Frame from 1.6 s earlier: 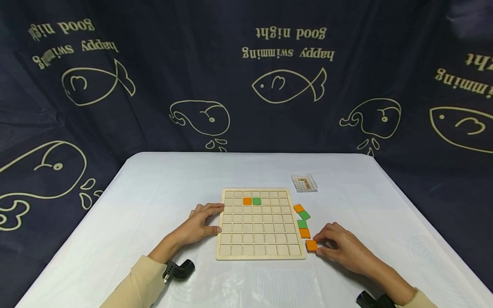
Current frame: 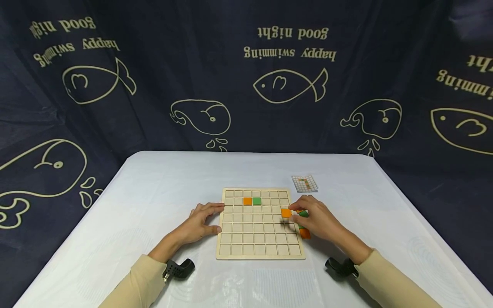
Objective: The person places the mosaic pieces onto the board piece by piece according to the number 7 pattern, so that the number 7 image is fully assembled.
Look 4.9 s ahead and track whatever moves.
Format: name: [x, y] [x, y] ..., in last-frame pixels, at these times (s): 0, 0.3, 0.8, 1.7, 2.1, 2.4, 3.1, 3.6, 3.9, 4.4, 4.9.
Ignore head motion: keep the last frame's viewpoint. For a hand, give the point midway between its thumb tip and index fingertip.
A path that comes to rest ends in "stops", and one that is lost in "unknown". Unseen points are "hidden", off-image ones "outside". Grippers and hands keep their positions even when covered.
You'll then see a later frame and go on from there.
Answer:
orange square tile: [287, 213] [282, 209] [276, 204] [268, 200] stops
right hand: [290, 215] [286, 212] [280, 206] [271, 202] [270, 201] [269, 201] [270, 203] [269, 203] [270, 203] [271, 199] [274, 198]

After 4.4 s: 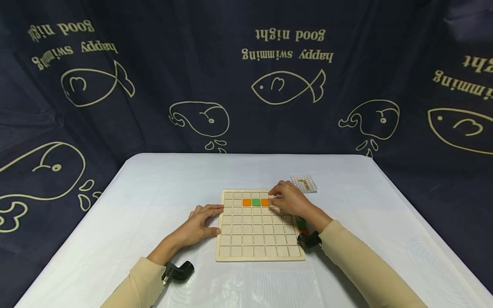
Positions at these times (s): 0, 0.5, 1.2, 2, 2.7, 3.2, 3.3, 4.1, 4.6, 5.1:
right hand: [270, 200] [273, 199] [290, 207] [298, 215] [312, 224] [312, 228] [313, 227] [310, 219] stops

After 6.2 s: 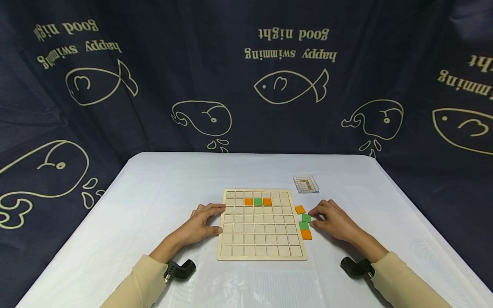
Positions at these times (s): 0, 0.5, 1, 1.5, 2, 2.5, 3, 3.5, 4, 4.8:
green square tile: [306, 218] [306, 218] [307, 217] [307, 215] [304, 214] [301, 212] [295, 210] [291, 209] [287, 208] [281, 206]
right hand: [312, 221] [312, 221] [313, 219] [312, 218] [310, 217] [305, 215] [301, 214] [296, 212] [292, 211] [285, 209]

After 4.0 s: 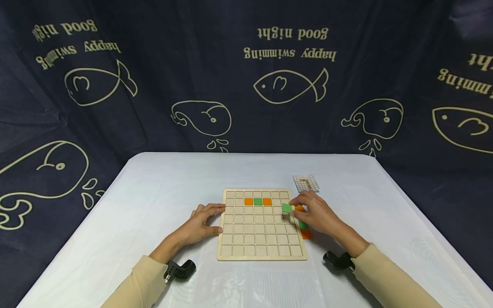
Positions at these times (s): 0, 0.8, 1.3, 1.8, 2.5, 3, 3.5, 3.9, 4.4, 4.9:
green square tile: [287, 208] [281, 206] [278, 206] [275, 205] [271, 206] [269, 206] stops
right hand: [291, 211] [285, 209] [282, 209] [279, 208] [275, 207] [273, 208] stops

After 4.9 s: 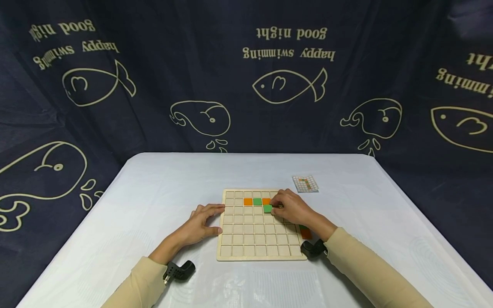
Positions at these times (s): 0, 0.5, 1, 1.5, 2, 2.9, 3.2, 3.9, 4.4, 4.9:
right hand: [271, 211] [271, 212] [270, 212] [271, 213] [271, 211] [281, 210] [287, 210] [296, 210] [300, 209] [303, 209]

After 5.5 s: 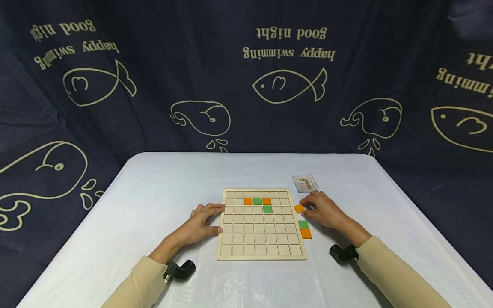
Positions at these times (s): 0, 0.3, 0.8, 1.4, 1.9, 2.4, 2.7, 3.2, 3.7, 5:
orange square tile: [299, 209] [300, 208] [299, 209] [300, 209] [300, 209] [300, 208] [300, 206] [296, 206] [292, 206] [278, 212]
right hand: [303, 210] [302, 210] [304, 211] [305, 212] [305, 212] [305, 210] [305, 208] [301, 208] [297, 209] [282, 214]

